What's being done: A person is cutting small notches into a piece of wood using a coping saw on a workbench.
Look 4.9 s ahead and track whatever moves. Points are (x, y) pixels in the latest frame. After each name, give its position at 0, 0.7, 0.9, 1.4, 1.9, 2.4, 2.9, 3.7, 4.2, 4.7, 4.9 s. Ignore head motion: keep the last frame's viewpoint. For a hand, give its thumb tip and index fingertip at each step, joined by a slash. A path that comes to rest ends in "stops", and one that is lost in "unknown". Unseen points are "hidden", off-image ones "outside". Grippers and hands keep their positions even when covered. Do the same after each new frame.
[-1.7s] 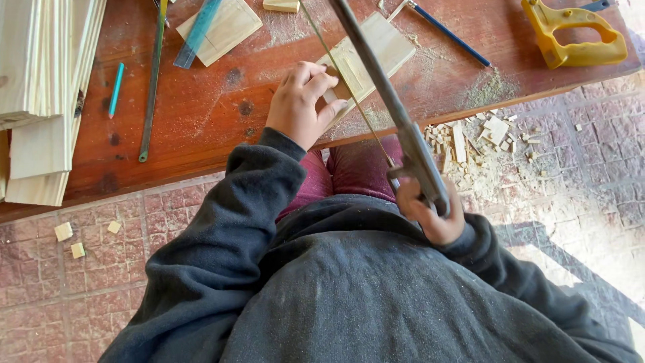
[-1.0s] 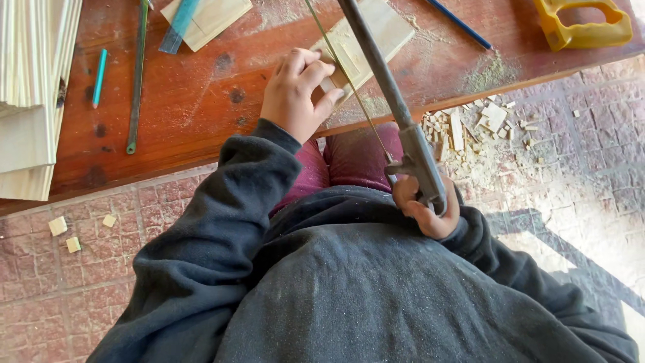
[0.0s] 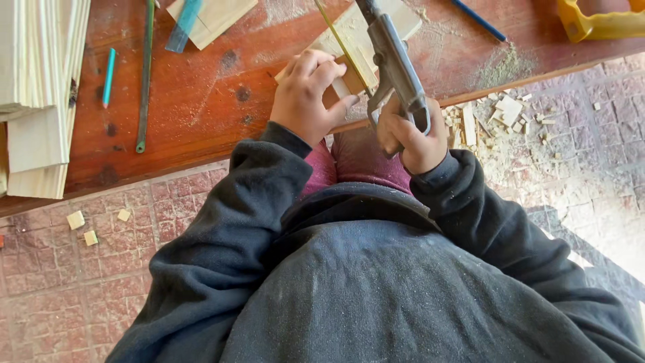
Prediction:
gray metal hacksaw: (379, 35) (396, 69) (403, 75) (390, 67) (396, 79) (398, 91) (410, 90) (393, 89) (400, 69) (370, 34) (378, 53)
small notched wood piece: (346, 66) (345, 55) (348, 56) (344, 61) (345, 62) (345, 66) (344, 65) (342, 62) (341, 60) (337, 56) (342, 56)
left hand: (355, 95)/(341, 72) (347, 83)/(333, 64) (346, 84)/(334, 64) (350, 86)/(334, 66) (352, 87)/(334, 68) (348, 90)/(330, 67) (350, 89)/(333, 68) (346, 86)/(329, 67) (343, 87)/(329, 65) (344, 83)/(325, 64) (342, 90)/(330, 68)
right hand: (386, 117)/(390, 141) (423, 186)/(422, 195) (431, 191)/(430, 200) (409, 171)/(409, 183) (421, 185)/(419, 194) (418, 194)/(418, 200) (427, 195)/(421, 199) (419, 195)/(423, 200) (429, 186)/(426, 190) (401, 134)/(409, 149) (424, 183)/(428, 190)

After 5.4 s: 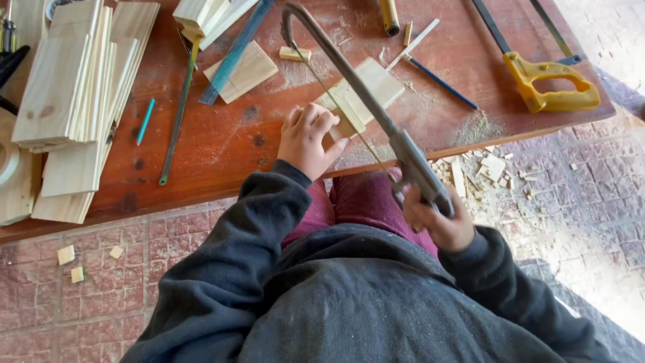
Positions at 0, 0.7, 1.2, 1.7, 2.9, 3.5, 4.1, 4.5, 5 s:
gray metal hacksaw: (373, 107) (359, 83) (371, 94) (371, 82) (362, 84) (377, 82) (362, 89) stops
small notched wood piece: (344, 115) (343, 120) (342, 120) (341, 117) (334, 117) (311, 107) (329, 123) (333, 129) (325, 132)
left hand: (343, 143)/(334, 123) (347, 143)/(334, 124) (348, 138)/(333, 122) (348, 135)/(331, 123) (347, 132)/(331, 116) (302, 122)/(316, 86) (322, 127)/(326, 119) (323, 128)/(330, 125) (319, 137)/(323, 123)
right hand: (413, 210)/(414, 219) (377, 169)/(384, 185) (385, 173)/(391, 189) (389, 172)/(395, 182) (379, 182)/(384, 190) (409, 163)/(433, 159) (403, 142)/(424, 125) (368, 146)/(382, 125) (324, 135)/(331, 127)

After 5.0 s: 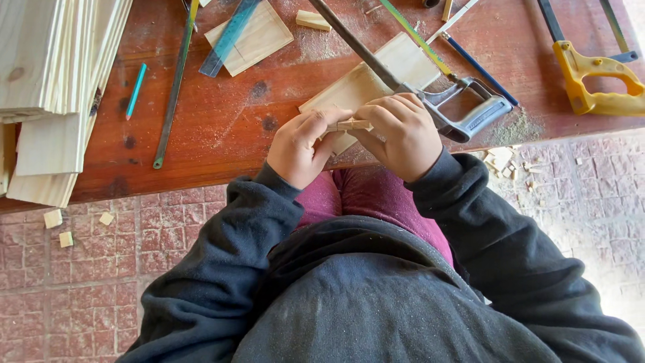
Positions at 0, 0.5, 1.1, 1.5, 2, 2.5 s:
small notched wood piece: (351, 125) (341, 125) stops
left hand: (342, 130)/(350, 115) (346, 126)/(343, 114) (347, 128)/(342, 115) (331, 109)/(334, 102) (315, 108)/(334, 114) (334, 121)/(335, 114)
right hand: (349, 128)/(357, 119) (342, 128)/(350, 120) (342, 130)/(357, 126) (351, 119)/(354, 137) (351, 121)/(346, 154) (353, 126)/(362, 144)

